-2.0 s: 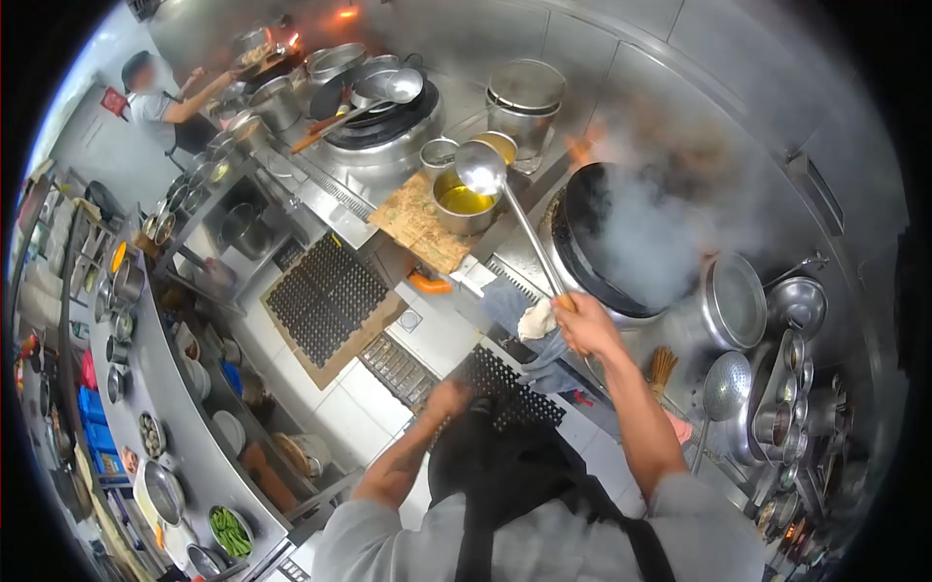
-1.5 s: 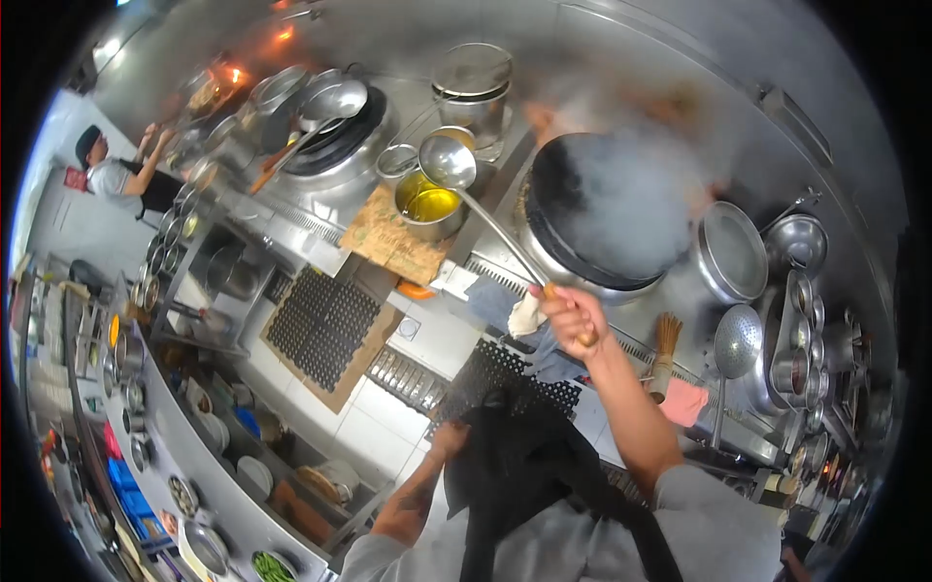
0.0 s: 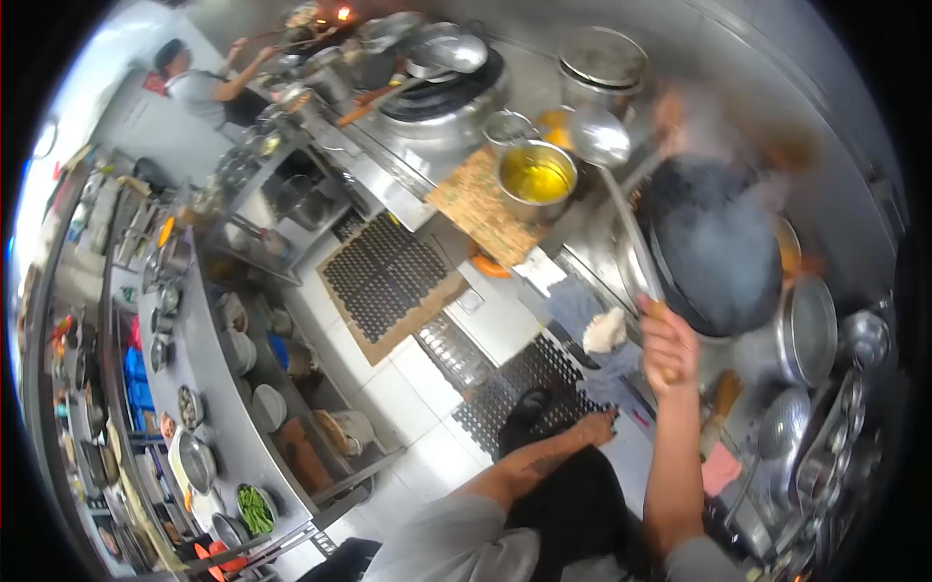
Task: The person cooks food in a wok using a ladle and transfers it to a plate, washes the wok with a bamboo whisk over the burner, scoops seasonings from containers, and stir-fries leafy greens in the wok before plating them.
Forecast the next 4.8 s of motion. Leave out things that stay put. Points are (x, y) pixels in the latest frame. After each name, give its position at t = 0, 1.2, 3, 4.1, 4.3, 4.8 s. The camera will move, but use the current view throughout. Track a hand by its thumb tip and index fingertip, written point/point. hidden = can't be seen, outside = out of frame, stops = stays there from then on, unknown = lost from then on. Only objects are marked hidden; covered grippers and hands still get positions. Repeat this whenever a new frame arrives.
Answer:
long steel ladle with wooden handle: (625, 214) (743, 287) (774, 347) (737, 436) (736, 425) (665, 400)
leafy greens: (255, 509) (255, 509) (705, 211) (705, 251) stops
small steel bowl: (256, 511) (256, 511) (752, 249) (750, 249) (631, 262) (235, 525)
left hand: (614, 435)/(612, 409) (495, 434)/(478, 412) (700, 223)/(696, 223) (697, 237)/(696, 230) (573, 274)/(576, 279) (271, 500)/(275, 498)
right hand: (659, 313)/(636, 304) (726, 362)/(727, 357) (742, 462)/(741, 456) (699, 506)/(703, 506) (701, 492)/(714, 482) (585, 476)/(588, 481)

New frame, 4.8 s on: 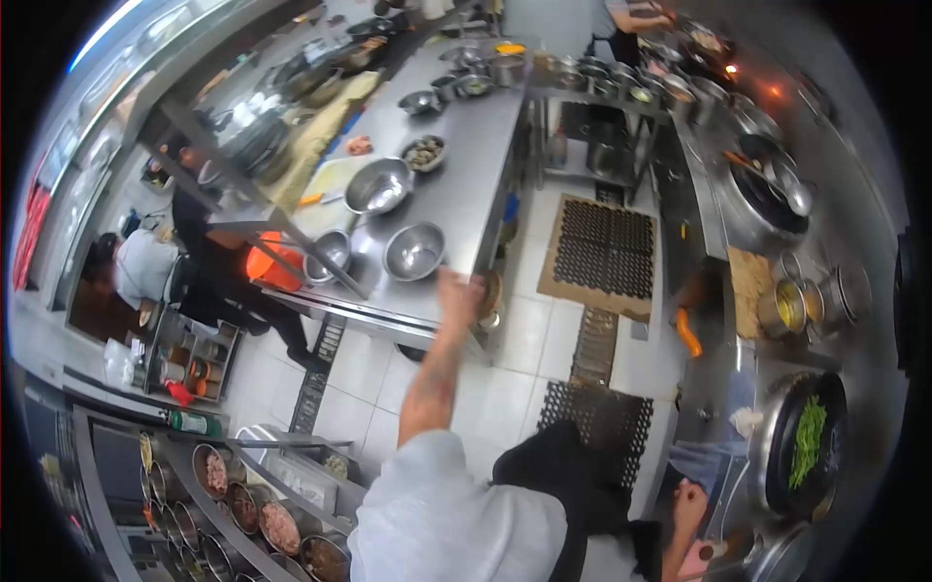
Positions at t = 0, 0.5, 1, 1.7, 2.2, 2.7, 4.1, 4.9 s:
long steel ladle with wooden handle: (724, 499) (726, 550) (703, 574) stops
left hand: (463, 276)/(471, 279) (687, 545)/(674, 537) outside outside outside outside outside outside
right hand: (684, 486)/(680, 492) (660, 554)/(671, 539) outside outside outside unknown

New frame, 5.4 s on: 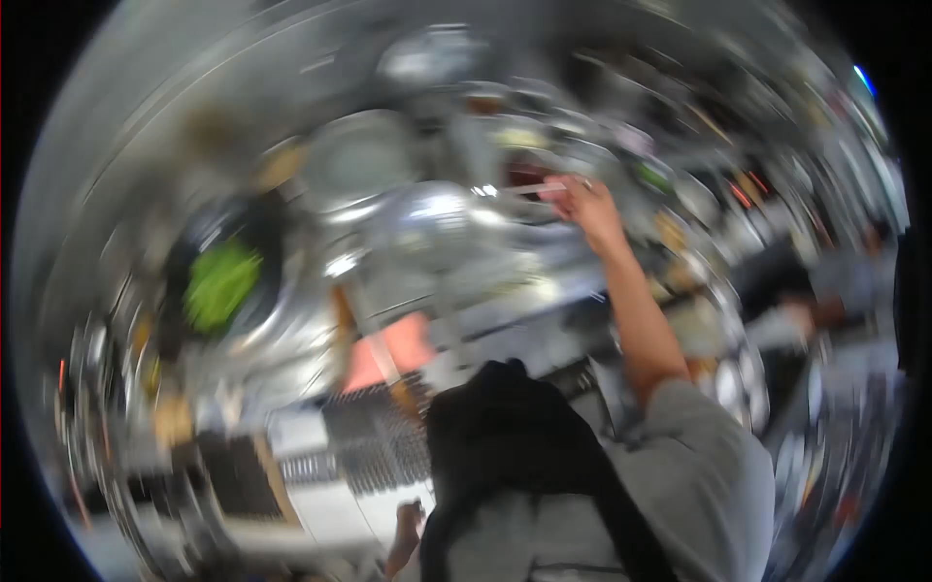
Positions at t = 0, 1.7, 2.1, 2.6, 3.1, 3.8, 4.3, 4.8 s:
long steel ladle with wooden handle: (371, 335) (371, 335) (371, 335) (371, 335) (371, 335) (221, 330) (158, 402) (209, 327)
white folded cloth: (231, 403) (231, 403) (231, 403) (231, 403) (231, 403) (228, 394) (229, 442) (213, 410)
blue-grey towel: (283, 407) (283, 407) (283, 407) (283, 407) (311, 425) (290, 410) stops
left hand: (426, 495)/(420, 501) (448, 475)/(447, 482) (387, 488)/(390, 490) (319, 501)/(324, 502) (306, 428)/(311, 429) (229, 401)/(215, 398) (210, 424)/(213, 416) (196, 407)/(211, 396)
right hand: (570, 181)/(554, 187) (688, 220)/(684, 218) (462, 191)/(448, 188) (187, 344)/(193, 318) (311, 455)/(314, 432) (239, 436)/(247, 436) (172, 442)/(175, 437) (226, 415)/(225, 398)

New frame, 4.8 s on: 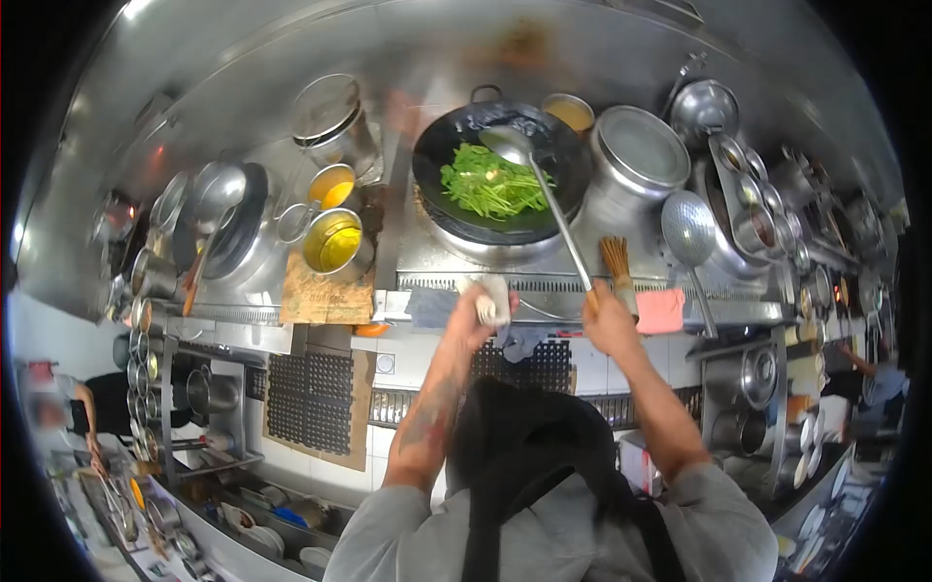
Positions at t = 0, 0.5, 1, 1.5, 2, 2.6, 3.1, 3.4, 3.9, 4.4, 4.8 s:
long steel ladle with wooden handle: (555, 211) (620, 222) (565, 178) (552, 209) (584, 165) (581, 201) (553, 203) (612, 203) (551, 181) (574, 209) (562, 197)
black wok: (499, 170) (498, 174) (495, 199) (503, 180) (494, 168) (500, 169) (501, 175) (496, 178) (503, 187) (494, 170) (504, 167)
leafy greens: (495, 183) (494, 189) (477, 149) (477, 160) (491, 162) (509, 178) (495, 163) (498, 120) (500, 123) (495, 174) (478, 172)
white folded cloth: (491, 300) (494, 235) (503, 299) (498, 258) (489, 248) (504, 231) (506, 263) (496, 254) (511, 283) (498, 265) (476, 320)
left hand: (485, 287)/(504, 283) (509, 234)/(514, 236) (509, 279)/(514, 278) (505, 245)/(510, 247) (485, 232)/(495, 237) (509, 213)/(514, 216) (511, 254)/(518, 258) (499, 248)/(506, 252) (517, 266)/(522, 270) (483, 242)/(503, 250) (480, 318)/(493, 303)
right hand: (585, 303)/(585, 286) (708, 293)/(702, 260) (644, 276)/(639, 239) (619, 265)/(611, 238) (616, 220)/(618, 205) (654, 271)/(644, 238) (621, 265)/(607, 238) (712, 263)/(694, 228) (604, 255)/(598, 220) (637, 276)/(627, 245) (585, 236)/(586, 225)

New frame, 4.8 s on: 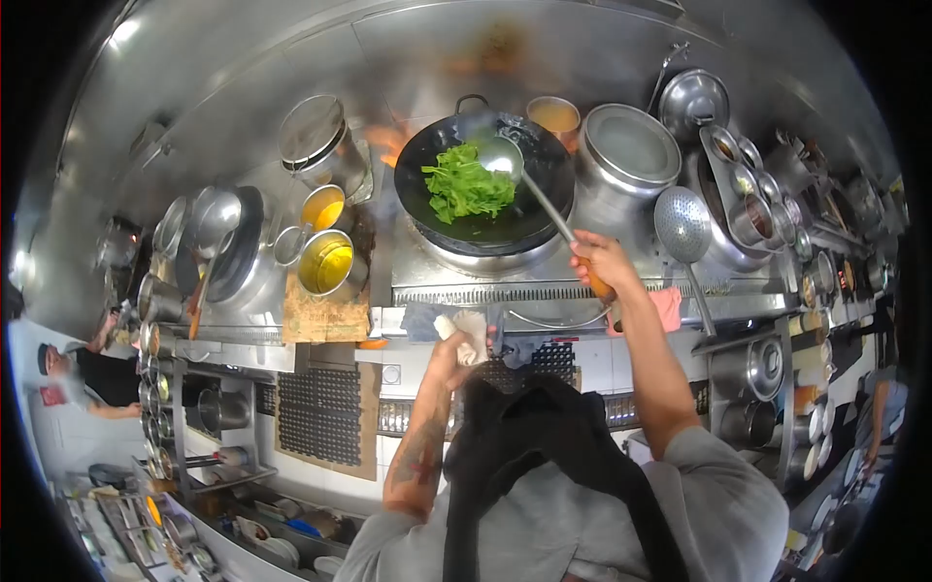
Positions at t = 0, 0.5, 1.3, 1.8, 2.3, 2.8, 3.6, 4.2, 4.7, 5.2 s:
long steel ladle with wooden handle: (546, 205) (528, 183) (562, 197) (526, 204) (558, 248) (567, 212) (551, 195) (589, 209) (543, 201) (541, 232)
black wok: (484, 179) (484, 179) (486, 177) (481, 194) (459, 217) (468, 189) (491, 178) (486, 190) (481, 212) (460, 200)
leafy greens: (466, 183) (479, 186) (500, 204) (464, 149) (435, 230) (451, 163) (471, 179) (492, 208) (461, 132) (445, 214)
white folded cloth: (465, 335) (494, 310) (485, 244) (496, 291) (482, 255) (491, 246) (476, 307) (481, 257) (499, 309) (488, 251)
left hand: (467, 333)/(480, 317) (485, 301)/(507, 294) (486, 233)/(493, 231) (499, 278)/(505, 279) (478, 246)/(487, 247) (489, 237)/(499, 239) (467, 294)/(491, 285) (482, 247)/(488, 249) (504, 292)/(509, 289) (488, 240)/(496, 244)
right hand: (567, 246)/(569, 233) (553, 215)/(548, 200) (635, 261)/(618, 227) (593, 270)/(581, 238) (674, 293)/(652, 257) (676, 272)/(653, 232) (565, 229)/(562, 223) (673, 274)/(656, 237) (613, 267)/(601, 232) (628, 268)/(616, 239)

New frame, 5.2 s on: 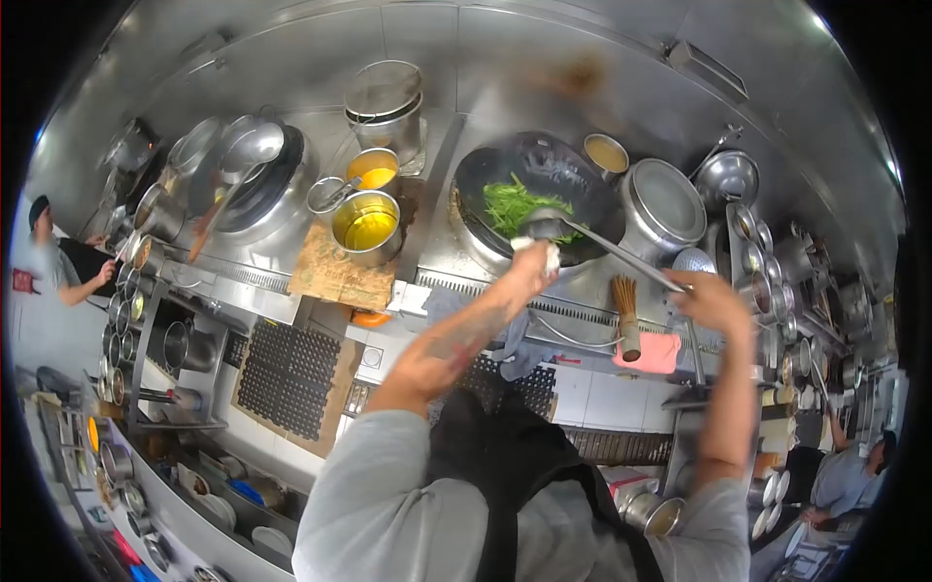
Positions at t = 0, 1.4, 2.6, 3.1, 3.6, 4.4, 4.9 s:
long steel ladle with wooden handle: (612, 249) (575, 195) (686, 288) (678, 233) (704, 196) (605, 208) (616, 248)
black wok: (537, 201) (571, 193) (551, 225) (555, 195) (564, 191) (554, 208) (544, 202)
leafy greens: (523, 208) (545, 193) (560, 223) (556, 153) (557, 182) (569, 143) (541, 218)
white folded cloth: (542, 255) (539, 253) (534, 282) (538, 260) (536, 253) (533, 301) (551, 254)
left hand: (545, 245)/(550, 251) (542, 235)/(556, 244) (539, 254)/(545, 259) (543, 250)/(547, 252) (540, 239)/(545, 242) (540, 285)/(546, 284) (552, 245)/(558, 251)
right hand: (678, 296)/(671, 272) (606, 239)/(603, 224) (755, 335)/(745, 306) (684, 283)/(676, 276) (723, 238)/(719, 227) (636, 278)/(635, 249) (682, 299)/(671, 273)

